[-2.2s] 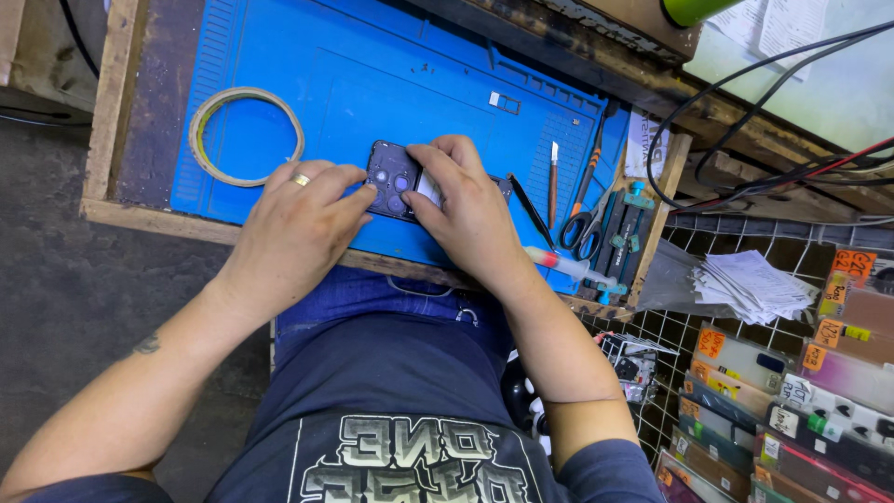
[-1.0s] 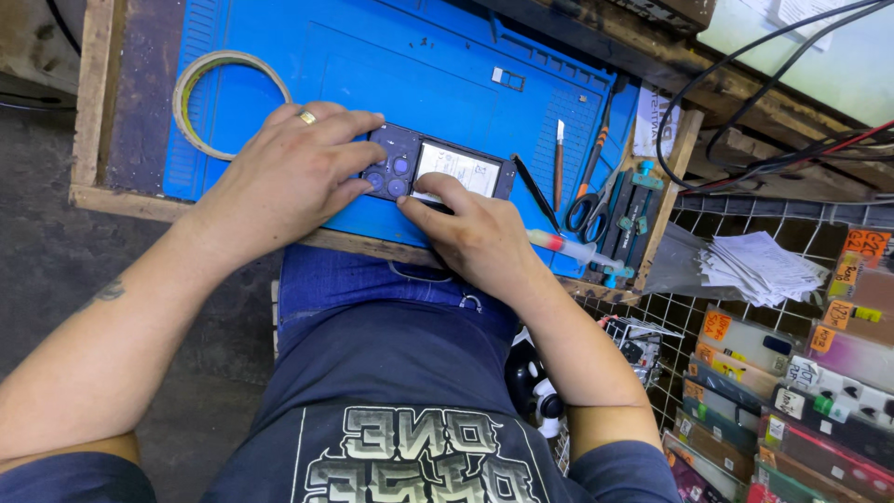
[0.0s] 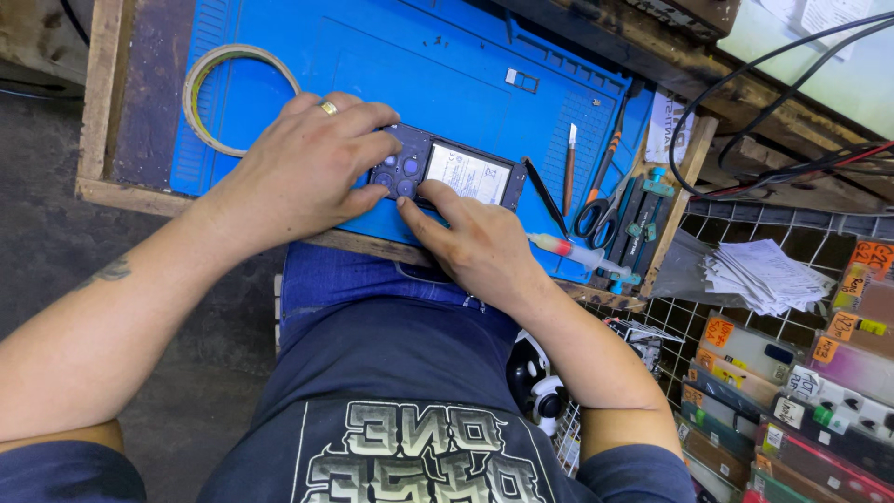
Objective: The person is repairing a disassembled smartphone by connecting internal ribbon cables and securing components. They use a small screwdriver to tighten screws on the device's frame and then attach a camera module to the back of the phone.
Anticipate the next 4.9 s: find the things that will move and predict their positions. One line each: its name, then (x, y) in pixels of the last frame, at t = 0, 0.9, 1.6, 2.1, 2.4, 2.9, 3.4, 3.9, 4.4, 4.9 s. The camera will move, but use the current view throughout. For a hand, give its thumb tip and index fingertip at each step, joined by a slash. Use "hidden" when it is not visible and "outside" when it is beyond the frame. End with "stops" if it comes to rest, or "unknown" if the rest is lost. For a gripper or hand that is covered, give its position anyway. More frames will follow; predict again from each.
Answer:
left hand: (379, 193)/(395, 149) (387, 193)/(412, 132) (395, 188)/(426, 115) (401, 185)/(429, 103) (404, 187)/(432, 106) (411, 187)/(443, 102) (399, 180)/(425, 112) (380, 191)/(393, 130) (379, 198)/(395, 140) (379, 203)/(401, 143)
right hand: (427, 234)/(401, 205) (429, 230)/(401, 204) (408, 196)/(427, 138) (409, 193)/(428, 123) (411, 193)/(431, 126) (417, 187)/(440, 121) (419, 186)/(433, 131) (411, 199)/(424, 137) (407, 210)/(416, 143) (405, 216)/(413, 145)

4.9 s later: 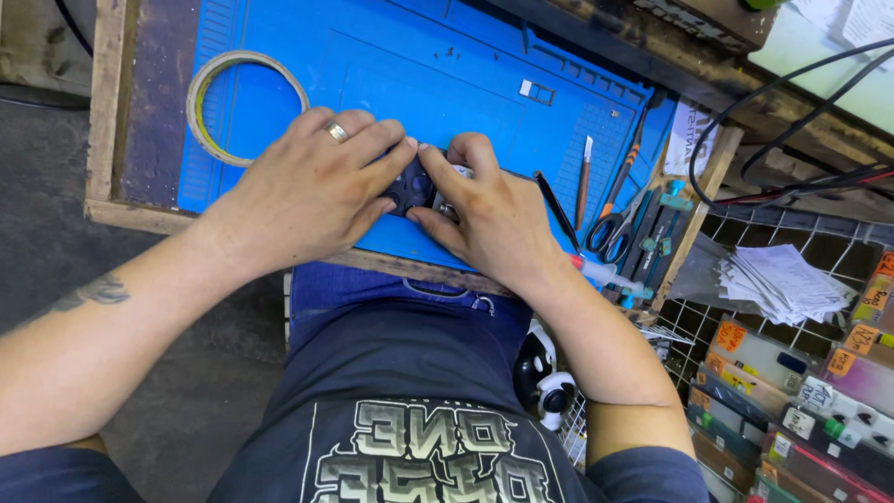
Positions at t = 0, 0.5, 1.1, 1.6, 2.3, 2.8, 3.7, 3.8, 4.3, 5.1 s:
black phone camera cover plate: (411, 183) (413, 183) (408, 177) (407, 186) (409, 190) (413, 208) (412, 195) (412, 194) (411, 184) (415, 173)
left hand: (388, 208)/(411, 147) (391, 202)/(408, 145) (380, 216)/(402, 137) (377, 227)/(400, 147) (377, 229)/(404, 147) (372, 227)/(404, 184) (386, 233)/(399, 176) (385, 230)/(399, 176) (384, 209)/(407, 151) (394, 202)/(418, 129)
right hand: (414, 220)/(423, 149) (415, 218)/(423, 146) (417, 217)/(424, 142) (420, 229)/(420, 152) (426, 220)/(430, 157) (427, 232)/(438, 189) (422, 235)/(430, 166) (423, 233)/(428, 166) (423, 222)/(434, 154) (421, 212)/(434, 138)

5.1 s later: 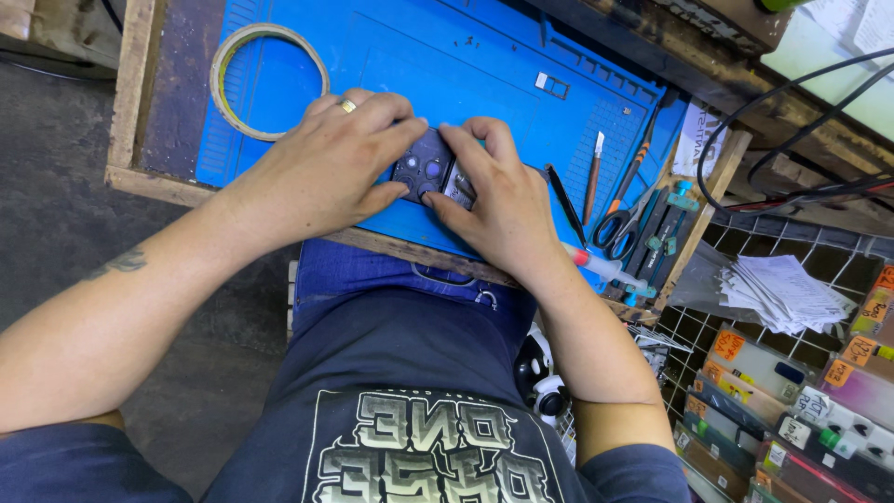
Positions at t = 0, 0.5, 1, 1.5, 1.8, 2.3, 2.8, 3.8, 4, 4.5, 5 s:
black phone camera cover plate: (425, 165) (426, 163) (430, 153) (432, 150) (428, 149) (428, 155) (425, 156) (428, 172) (428, 178) (426, 191) (420, 189)
left hand: (403, 192)/(430, 121) (403, 196)/(407, 173) (409, 193)/(412, 167) (414, 186)/(415, 158) (416, 170)/(444, 112) (425, 166)/(452, 112) (422, 162)/(454, 111) (391, 206)/(413, 153) (395, 208)/(415, 160) (408, 232)/(416, 169) (404, 237)/(418, 171)
right hand: (429, 204)/(445, 131) (428, 208)/(433, 169) (431, 201)/(435, 160) (440, 180)/(448, 139) (443, 172)/(455, 114) (441, 171)/(452, 123) (437, 170)/(453, 126) (439, 190)/(444, 142) (439, 196)/(441, 143) (441, 206)/(437, 153) (450, 175)/(450, 156)

